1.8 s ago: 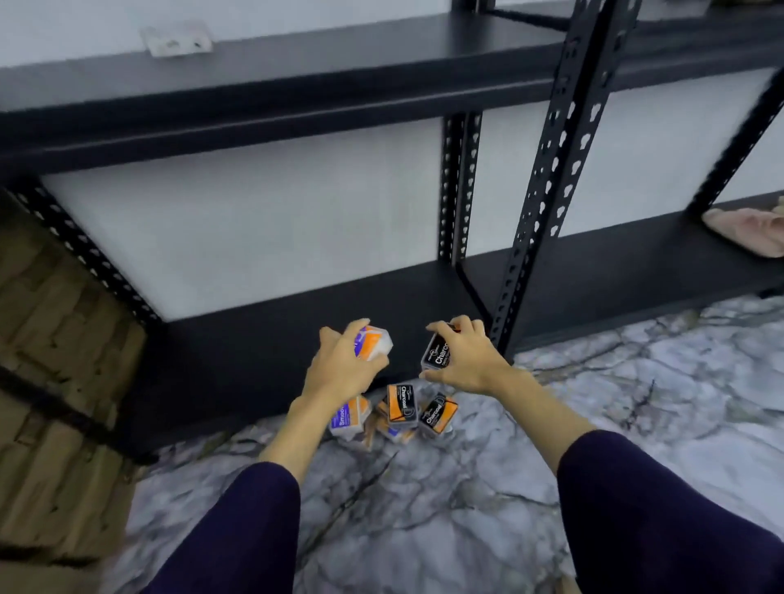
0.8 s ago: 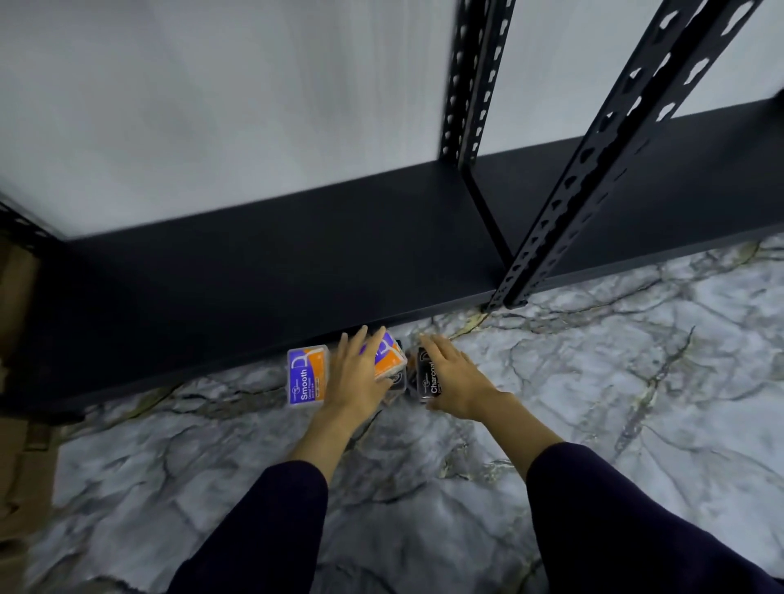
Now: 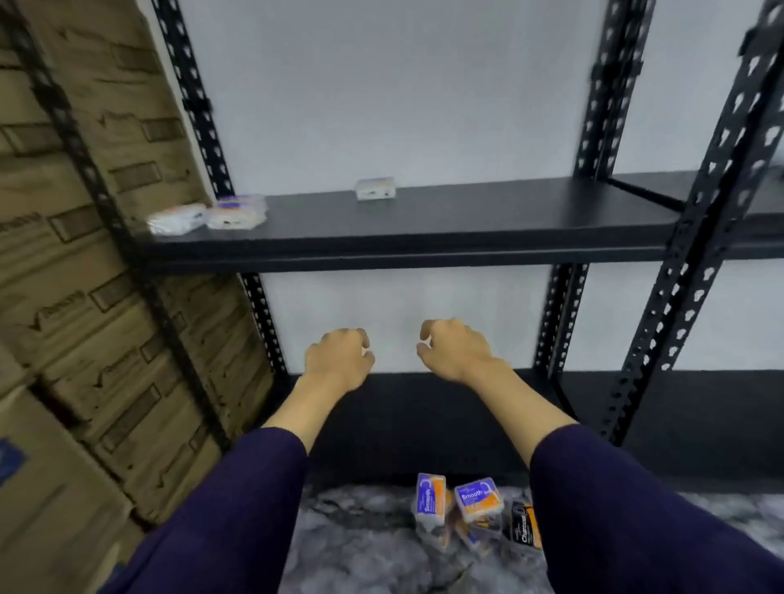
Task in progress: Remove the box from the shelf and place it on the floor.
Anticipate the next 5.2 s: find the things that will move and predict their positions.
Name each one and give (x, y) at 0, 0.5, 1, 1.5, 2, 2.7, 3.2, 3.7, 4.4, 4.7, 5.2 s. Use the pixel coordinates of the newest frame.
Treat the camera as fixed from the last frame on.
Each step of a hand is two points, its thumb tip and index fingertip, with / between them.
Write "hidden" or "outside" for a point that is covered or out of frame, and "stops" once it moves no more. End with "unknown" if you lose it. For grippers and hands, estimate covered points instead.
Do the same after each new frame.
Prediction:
purple Smooth floss pick box: (178, 219) (178, 219) (181, 208) (189, 215) (255, 212) (277, 219) (424, 325) (465, 447) (488, 481) (490, 481) (483, 481)
blue Round floss pick box: (235, 217) (235, 217) (235, 217) (232, 212) (302, 205) (321, 217) (479, 327) (514, 461) (519, 499) (521, 496) (535, 499)
left hand: (368, 346)/(367, 339) (256, 243)/(255, 241) (196, 218)/(183, 201) (198, 219)/(184, 206) (265, 218)/(249, 196) (294, 230)/(288, 208) (431, 336)/(430, 312) (469, 457)/(461, 428) (492, 496)/(488, 463) (495, 493)/(486, 458) (440, 366)/(442, 367)
right hand: (423, 340)/(427, 340) (320, 229)/(327, 232) (248, 219)/(263, 196) (232, 222)/(255, 199) (305, 212)/(331, 187) (319, 226)/(326, 205) (462, 333)/(472, 301) (505, 474)/(513, 450) (511, 508)/(530, 483) (513, 500)/(527, 479) (488, 366)/(490, 365)

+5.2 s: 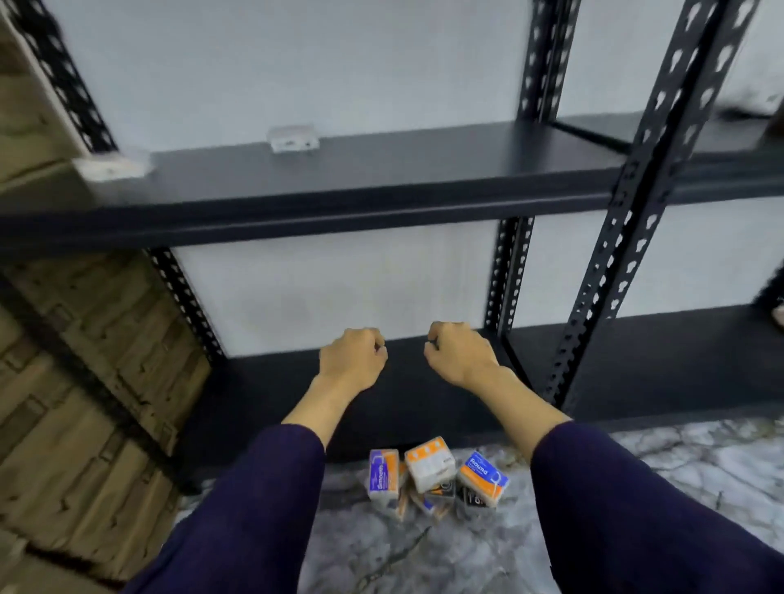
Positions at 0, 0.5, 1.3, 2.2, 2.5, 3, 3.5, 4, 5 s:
purple Smooth floss pick box: (294, 138) (294, 138) (282, 140) (267, 145) (233, 155) (221, 162) (223, 165) (248, 182) (475, 441)
blue Round floss pick box: (114, 165) (114, 165) (114, 165) (114, 165) (114, 165) (131, 163) (157, 170) (184, 182) (395, 433)
left hand: (378, 345)/(382, 345) (230, 171)/(234, 181) (213, 171)/(212, 174) (214, 173)/(210, 175) (188, 172)/(196, 174) (151, 162)/(119, 142) (183, 169)/(142, 135) (202, 188)/(165, 164) (403, 456)/(390, 424)
right hand: (431, 340)/(433, 339) (304, 173)/(318, 181) (264, 147)/(285, 122) (259, 152)/(274, 132) (223, 160)/(252, 139) (205, 171)/(230, 143) (207, 169)/(222, 140) (236, 184)/(252, 158) (465, 457)/(485, 429)

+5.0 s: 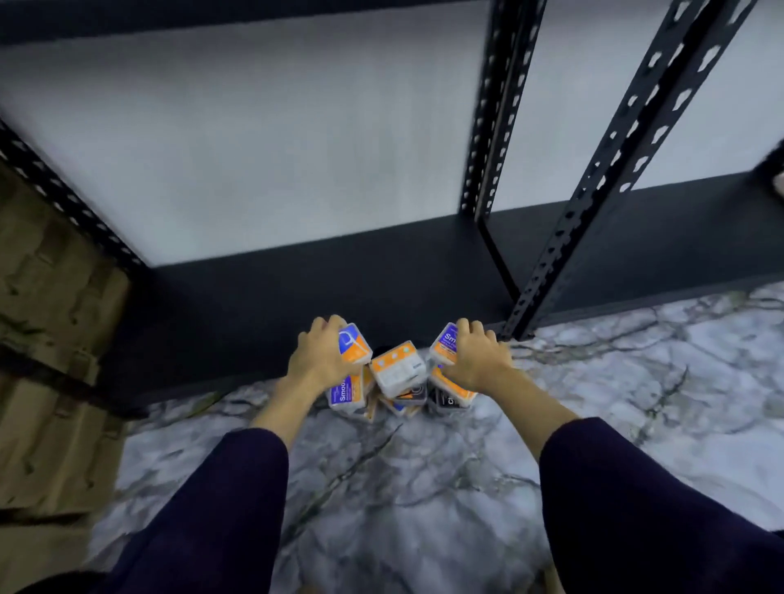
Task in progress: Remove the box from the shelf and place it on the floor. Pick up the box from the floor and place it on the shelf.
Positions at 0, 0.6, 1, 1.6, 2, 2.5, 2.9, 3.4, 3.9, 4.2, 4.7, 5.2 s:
purple Smooth floss pick box: (398, 369) (398, 369) (408, 363) (387, 261) outside outside outside outside outside outside outside outside
purple Smooth floss pick box: (448, 343) (452, 363) (455, 366) (459, 266) outside outside outside stops
blue Round floss pick box: (352, 344) (358, 373) (343, 377) (343, 377) (343, 377) hidden hidden hidden hidden hidden hidden hidden
left hand: (363, 368)/(346, 333) (378, 395)/(363, 343) (414, 378)/(397, 337) (399, 297)/(372, 245) outside outside outside outside outside outside outside outside
right hand: (437, 363)/(460, 329) (438, 377)/(455, 335) (449, 387)/(461, 342) (438, 288)/(465, 253) outside outside outside outside outside outside outside outside

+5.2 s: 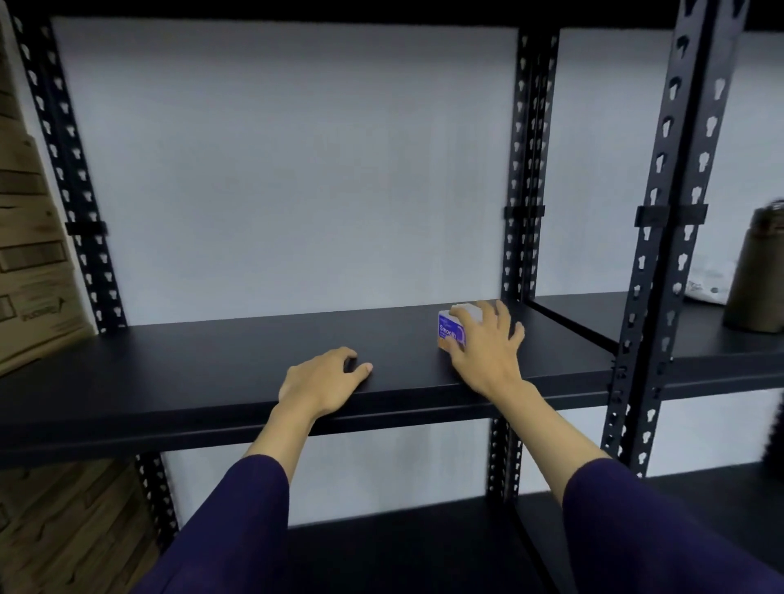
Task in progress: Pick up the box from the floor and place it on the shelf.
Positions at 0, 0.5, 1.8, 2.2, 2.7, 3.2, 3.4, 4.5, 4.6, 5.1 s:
blue Round floss pick box: hidden hidden outside outside (439, 442) (347, 334) (345, 346) (358, 328) stops
blue Round floss pick box: hidden hidden outside outside (352, 458) (248, 363) (248, 359) (322, 340) stops
left hand: (369, 358)/(356, 348) (349, 354)/(352, 353) outside outside (388, 488)/(343, 425) (279, 380)/(238, 334) (278, 376)/(239, 333) (321, 354)/(280, 313) (322, 351)/(274, 315) (305, 399)/(310, 399)
right hand: (452, 336)/(453, 313) (455, 363)/(444, 342) outside outside (406, 479)/(448, 423) (330, 346)/(357, 309) (341, 358)/(361, 323) (366, 350)/(375, 318) (369, 351)/(374, 326) (401, 408)/(389, 391)

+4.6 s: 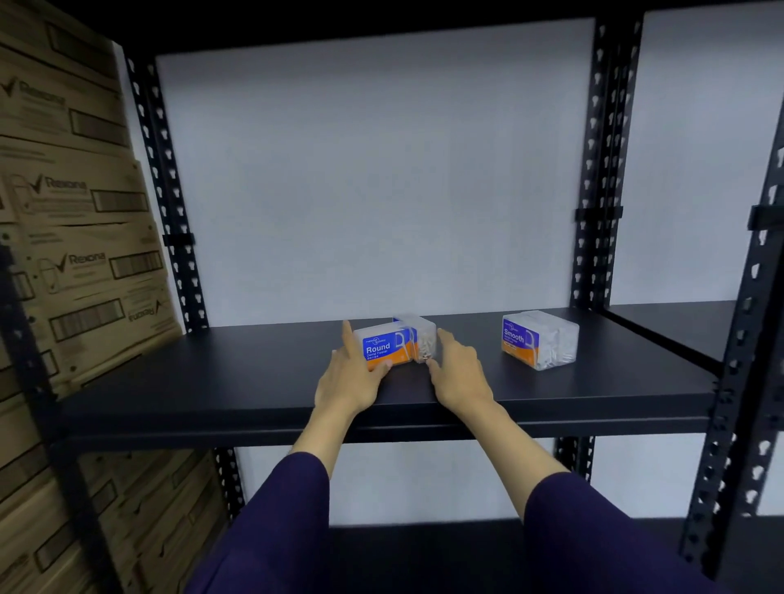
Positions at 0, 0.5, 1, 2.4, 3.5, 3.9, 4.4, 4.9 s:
purple Smooth floss pick box: outside outside outside outside (616, 361) (604, 342) (588, 334) (587, 333)
purple Smooth floss pick box: outside outside outside outside (482, 370) (484, 357) (510, 340) (503, 341)
left hand: (388, 358)/(342, 321) (378, 407)/(382, 407) outside/(462, 593) outside (485, 382)/(472, 337) (491, 362)/(473, 339) (522, 357)/(507, 315) (496, 351)/(498, 321)
right hand: (435, 360)/(439, 334) (474, 422)/(460, 403) outside outside (598, 376)/(635, 350) (593, 359)/(613, 340) (602, 356)/(603, 326) (595, 349)/(590, 326)

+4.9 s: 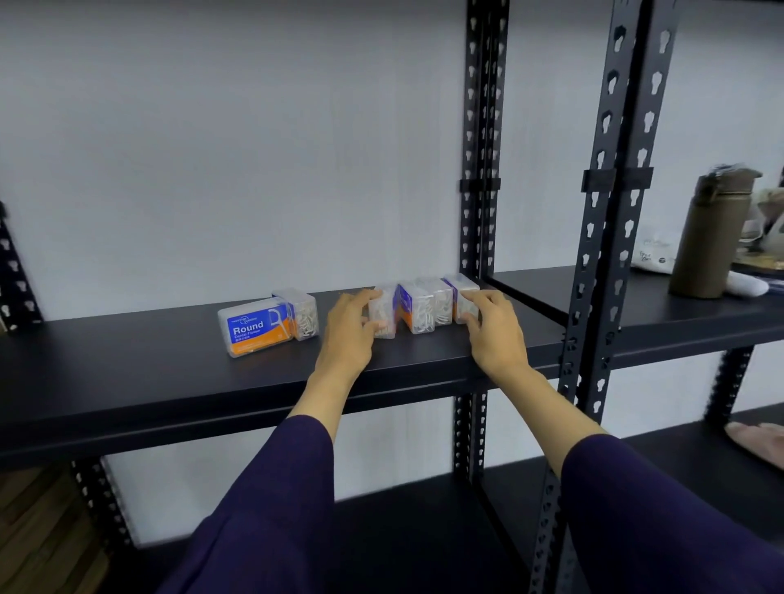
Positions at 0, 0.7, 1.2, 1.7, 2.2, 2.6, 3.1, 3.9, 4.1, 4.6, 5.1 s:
black Charcoal floss pick box: outside outside outside outside outside outside (410, 570) (264, 356) (282, 324) (276, 338) (295, 331)
blue Round floss pick box: outside outside outside outside outside outside outside (113, 392) (146, 360) (150, 374) (123, 362)
left hand: (377, 321)/(379, 290) (386, 383)/(386, 374) (375, 575)/(374, 552) outside outside outside (334, 593)/(298, 546) (168, 394)/(115, 342) (191, 362)/(166, 345) (191, 391)/(179, 343) (146, 362)/(133, 335)
right hand: (468, 312)/(464, 290) (454, 404)/(452, 397) (457, 563)/(455, 523) outside outside outside (387, 583)/(423, 527) (257, 369)/(269, 309) (267, 332)/(290, 284) (266, 333)/(288, 289) (296, 324)/(320, 309)

